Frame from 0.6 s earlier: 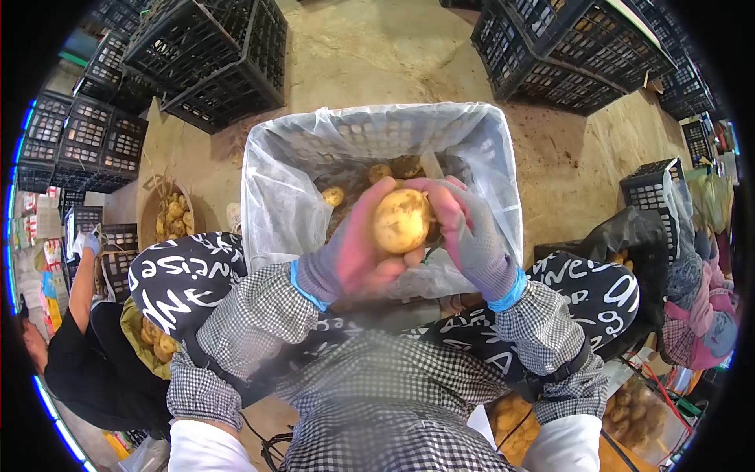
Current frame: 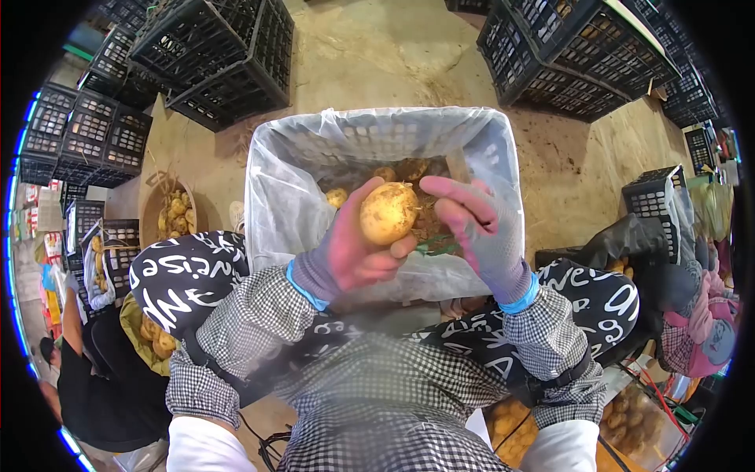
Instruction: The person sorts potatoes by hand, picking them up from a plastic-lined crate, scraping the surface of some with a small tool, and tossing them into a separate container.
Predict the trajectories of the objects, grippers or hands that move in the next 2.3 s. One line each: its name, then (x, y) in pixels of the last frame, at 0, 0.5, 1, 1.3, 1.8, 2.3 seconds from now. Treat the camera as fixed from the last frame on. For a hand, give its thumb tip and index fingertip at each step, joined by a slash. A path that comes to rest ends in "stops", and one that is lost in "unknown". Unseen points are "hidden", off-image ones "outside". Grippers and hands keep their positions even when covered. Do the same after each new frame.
round yellow potato: (389, 214) (396, 208) (426, 213) (642, 190) hidden hidden
dirt-speckled yellow potato: (336, 198) (336, 198) (336, 198) (336, 198) (354, 186) (409, 205)
small green scraping tool: (439, 244) (456, 232) (418, 259) (590, 207) (535, 237) (461, 272)
left hand: (375, 180)/(410, 209) (383, 179)/(413, 197) (430, 251)/(443, 202) (375, 150)/(378, 141) (357, 195)/(354, 179) (399, 202)/(423, 178)
right hand: (443, 212)/(432, 190) (467, 181)/(454, 177) (452, 208)/(411, 214) (657, 213)/(620, 181) (658, 327)/(654, 309) (466, 204)/(458, 165)

